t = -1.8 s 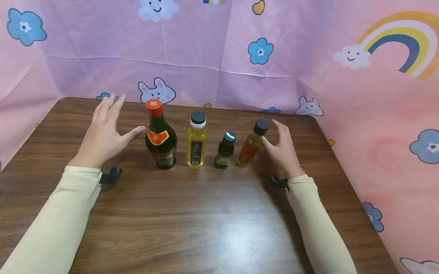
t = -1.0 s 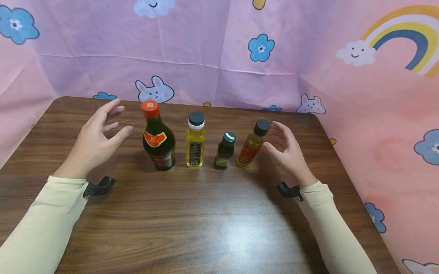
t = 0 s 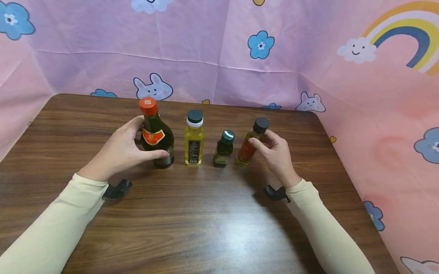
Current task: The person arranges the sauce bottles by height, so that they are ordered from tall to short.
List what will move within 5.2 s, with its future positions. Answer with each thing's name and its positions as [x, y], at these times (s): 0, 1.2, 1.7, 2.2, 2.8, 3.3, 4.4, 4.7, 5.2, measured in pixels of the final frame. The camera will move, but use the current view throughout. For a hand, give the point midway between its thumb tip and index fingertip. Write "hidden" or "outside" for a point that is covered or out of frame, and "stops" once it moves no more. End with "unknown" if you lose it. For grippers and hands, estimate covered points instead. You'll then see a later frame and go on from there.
large green bottle with red cap: [157, 138] [158, 137] [158, 137] [154, 122] [161, 105] [158, 105] stops
left hand: [155, 138] [151, 137] [151, 137] [148, 122] [155, 103] [152, 104] [148, 102] [146, 102] [140, 110]

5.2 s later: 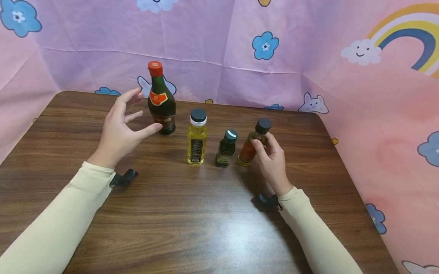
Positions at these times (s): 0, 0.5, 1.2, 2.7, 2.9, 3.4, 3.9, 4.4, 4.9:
yellow oil bottle with black label: [197, 139] [197, 139] [197, 140] [197, 128] [198, 123] [197, 115] stops
left hand: [145, 108] [180, 132] [189, 134] [188, 120] [190, 115] [190, 106] stops

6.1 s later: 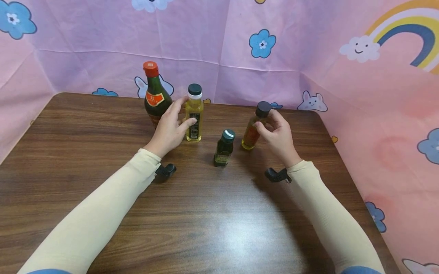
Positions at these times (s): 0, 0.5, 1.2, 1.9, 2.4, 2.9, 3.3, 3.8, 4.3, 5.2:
slim oil bottle with red label: [254, 127] [232, 119] [226, 119] stops
small dark green bottle: [224, 148] [224, 148] [224, 148] [224, 148] [224, 148] [224, 148] [224, 149] [224, 150] [225, 151] [254, 134]
right hand: [249, 117] [226, 110] [220, 110] [220, 111] [234, 108] [227, 137] [218, 141] [218, 141] [220, 143] [250, 126]

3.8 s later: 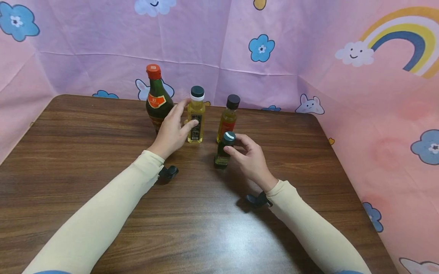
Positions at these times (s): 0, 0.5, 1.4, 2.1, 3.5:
small dark green bottle: [224, 151] [226, 152] [254, 136] [256, 129] [253, 130]
right hand: [219, 142] [221, 144] [250, 127] [254, 119] [249, 121]

